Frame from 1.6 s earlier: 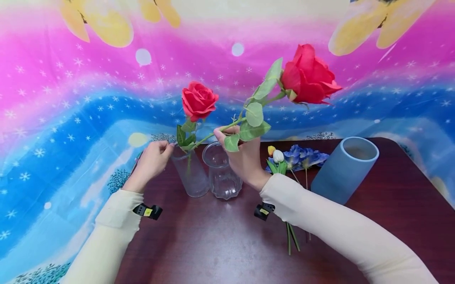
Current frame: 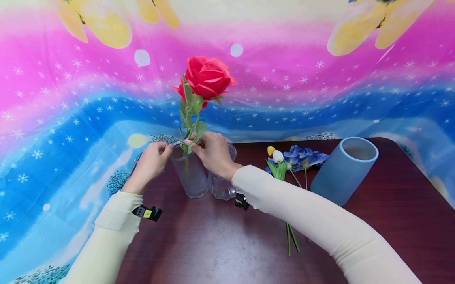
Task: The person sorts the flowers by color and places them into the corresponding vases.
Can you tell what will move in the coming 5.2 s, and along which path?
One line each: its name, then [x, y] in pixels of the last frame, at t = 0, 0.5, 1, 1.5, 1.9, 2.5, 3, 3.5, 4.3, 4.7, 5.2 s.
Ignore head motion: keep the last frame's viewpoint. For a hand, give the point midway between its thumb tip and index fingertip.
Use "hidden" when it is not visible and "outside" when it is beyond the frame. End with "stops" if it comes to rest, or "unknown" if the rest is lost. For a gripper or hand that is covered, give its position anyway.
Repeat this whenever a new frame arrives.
red rose with leafy stem: [203, 96] [185, 98] [174, 107] [184, 112] [179, 132] stops
right hand: [190, 145] [186, 152] [181, 158] [180, 159] [184, 158] [189, 154] [190, 152] [194, 152] [208, 152] [220, 150] [238, 152]

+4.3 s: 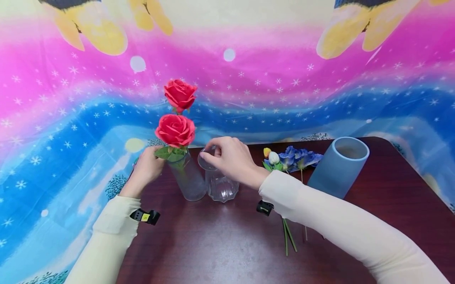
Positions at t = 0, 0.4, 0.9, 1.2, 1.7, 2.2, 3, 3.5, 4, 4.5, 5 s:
left hand: [170, 156] [171, 155] [171, 155] [170, 155] [168, 156] [163, 157] [162, 165] [168, 169] [184, 173] [197, 173] [204, 170]
right hand: [204, 154] [216, 152] [234, 153] [242, 156] [251, 156] [258, 157] [269, 162] [273, 166] [274, 170] [277, 173] [278, 180]

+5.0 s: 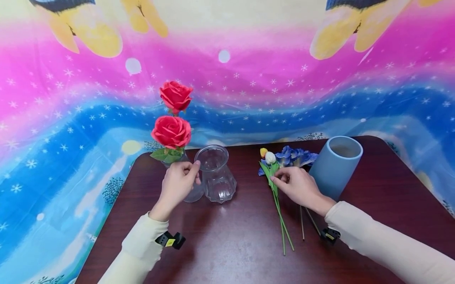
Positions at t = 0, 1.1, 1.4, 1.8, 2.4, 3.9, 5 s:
yellow-orange tulip: [274, 189] [274, 189] [274, 189] [274, 189] [273, 190] [271, 181] [282, 159]
right hand: [274, 180] [278, 195] [278, 204] [278, 207] [282, 204] [273, 192] [276, 177]

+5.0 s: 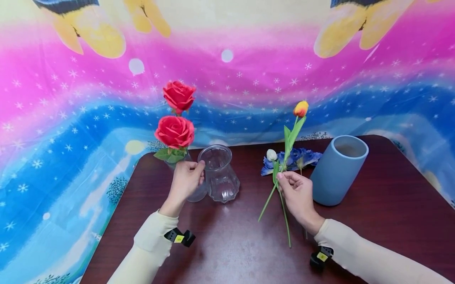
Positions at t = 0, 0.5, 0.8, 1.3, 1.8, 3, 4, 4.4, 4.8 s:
yellow-orange tulip: [286, 159] [291, 146] [297, 138] [310, 128] [312, 119] [284, 109] [250, 122] [240, 123] [233, 126]
right hand: [280, 177] [283, 163] [286, 153] [285, 144] [282, 136] [256, 131] [235, 142] [229, 145] [225, 150]

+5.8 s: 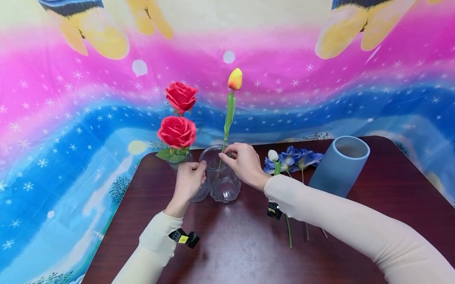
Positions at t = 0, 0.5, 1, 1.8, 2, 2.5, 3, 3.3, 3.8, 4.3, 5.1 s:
yellow-orange tulip: [226, 133] [223, 134] [222, 144] stops
white tulip: [277, 170] [277, 170] [277, 170] [277, 170] [277, 170] [277, 170] [277, 170] [277, 170] [277, 170] [277, 170] [280, 191]
right hand: [222, 155] [221, 156] [221, 158] [221, 153] [223, 151] [236, 148] [255, 156] [264, 168] [281, 195] [285, 201] [285, 198]

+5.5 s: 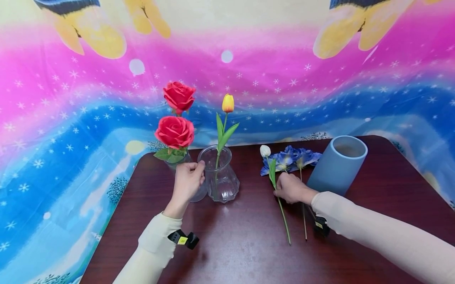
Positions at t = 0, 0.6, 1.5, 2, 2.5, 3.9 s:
white tulip: [275, 189] [271, 181] [268, 164] [267, 152] [268, 138] [274, 107]
right hand: [282, 194] [276, 187] [271, 173] [268, 163] [264, 152] [257, 128]

